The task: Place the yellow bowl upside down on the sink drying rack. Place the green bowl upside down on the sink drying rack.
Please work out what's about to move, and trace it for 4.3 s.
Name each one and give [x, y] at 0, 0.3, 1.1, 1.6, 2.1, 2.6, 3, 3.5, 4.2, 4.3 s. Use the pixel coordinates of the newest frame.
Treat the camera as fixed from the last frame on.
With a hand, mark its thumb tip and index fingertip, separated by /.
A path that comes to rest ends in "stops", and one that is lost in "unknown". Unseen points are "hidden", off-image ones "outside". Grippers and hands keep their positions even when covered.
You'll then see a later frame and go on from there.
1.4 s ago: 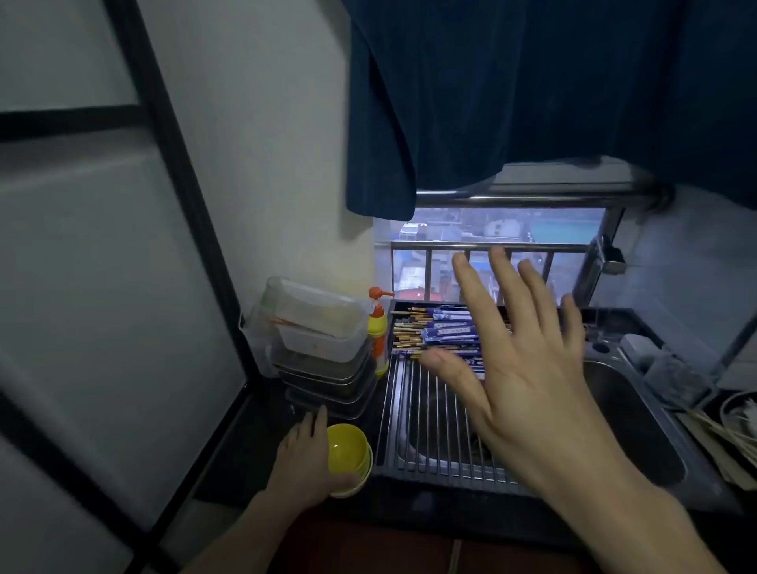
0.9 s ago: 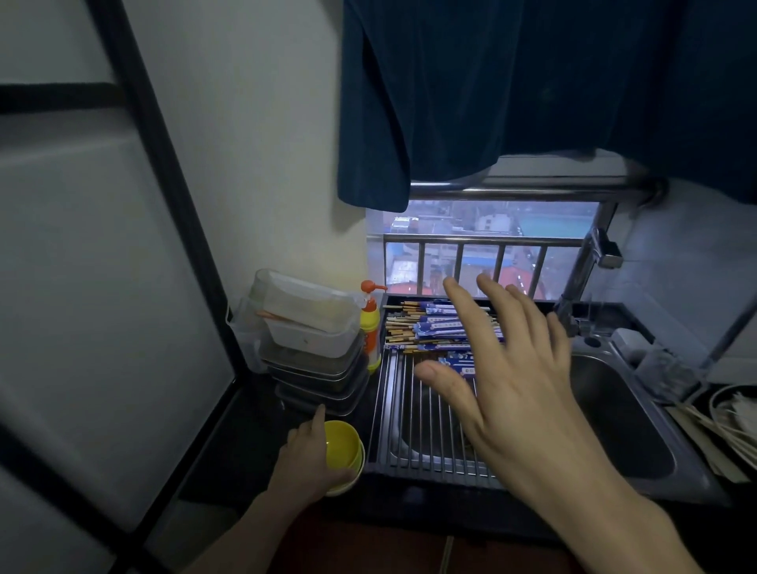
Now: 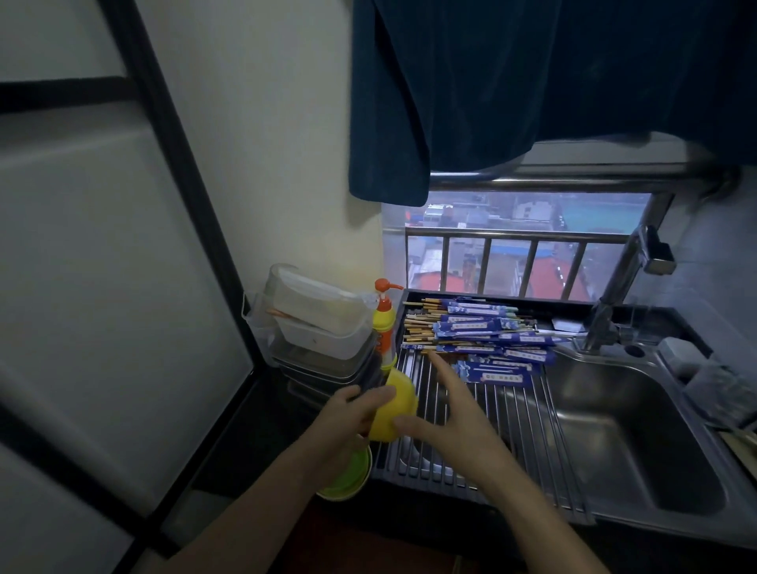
yellow bowl: [393, 405] [416, 389] [512, 424] [511, 409] stops
green bowl: [344, 472] [344, 472] [344, 472] [351, 444] [347, 448] [359, 446] [380, 425] [410, 422] [456, 426] [459, 426]
left hand: [398, 388]/[373, 387] [409, 375]/[408, 378] [383, 482]/[384, 451] [369, 478]/[379, 458] [359, 469]/[372, 454] [353, 454]/[363, 429] [368, 434]/[365, 409] [393, 427]/[376, 402] [360, 486]/[381, 462] [366, 483]/[388, 466]
right hand: [391, 419]/[428, 344] [406, 406]/[424, 352] [496, 445]/[518, 399] [510, 422]/[513, 397] [522, 435]/[510, 401] [500, 439]/[499, 395] [406, 420]/[421, 393] [396, 434]/[410, 391] [443, 445]/[459, 396] [447, 451]/[460, 397]

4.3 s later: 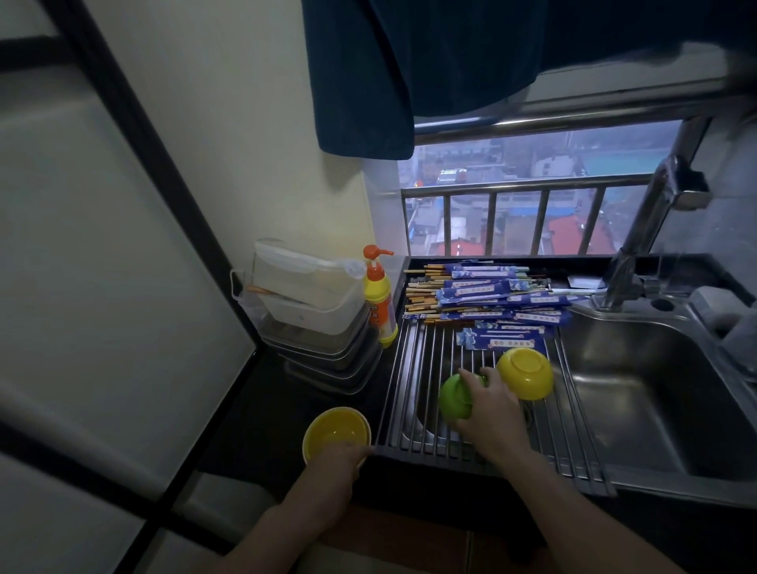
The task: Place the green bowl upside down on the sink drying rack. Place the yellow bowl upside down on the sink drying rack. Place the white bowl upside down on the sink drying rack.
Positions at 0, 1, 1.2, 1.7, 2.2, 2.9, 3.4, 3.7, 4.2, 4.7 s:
green bowl: [460, 398] [461, 374] stops
yellow bowl: [336, 437] [342, 434] [342, 435] [356, 429] [405, 399] [527, 428] [521, 422] [519, 419] [534, 425] [534, 425]
white bowl: hidden hidden hidden [354, 454] [354, 454] [354, 454] [358, 440] [401, 425] [480, 411] [486, 415]
left hand: [361, 461]/[385, 443] [345, 460]/[361, 428] [345, 448]/[358, 416] [338, 425]/[335, 398] [372, 407]/[367, 388] [374, 484]/[379, 464] [350, 459]/[357, 459] [381, 436]/[388, 436] [439, 412]/[437, 401] [436, 413]/[436, 403]
right hand: [450, 423]/[463, 367] [463, 431]/[462, 389] [454, 419]/[457, 376] [381, 424]/[406, 378] [377, 422]/[410, 365] [506, 450]/[532, 396] [503, 445]/[534, 391] [496, 446]/[532, 387] [464, 399]/[487, 367] [438, 428]/[466, 375]

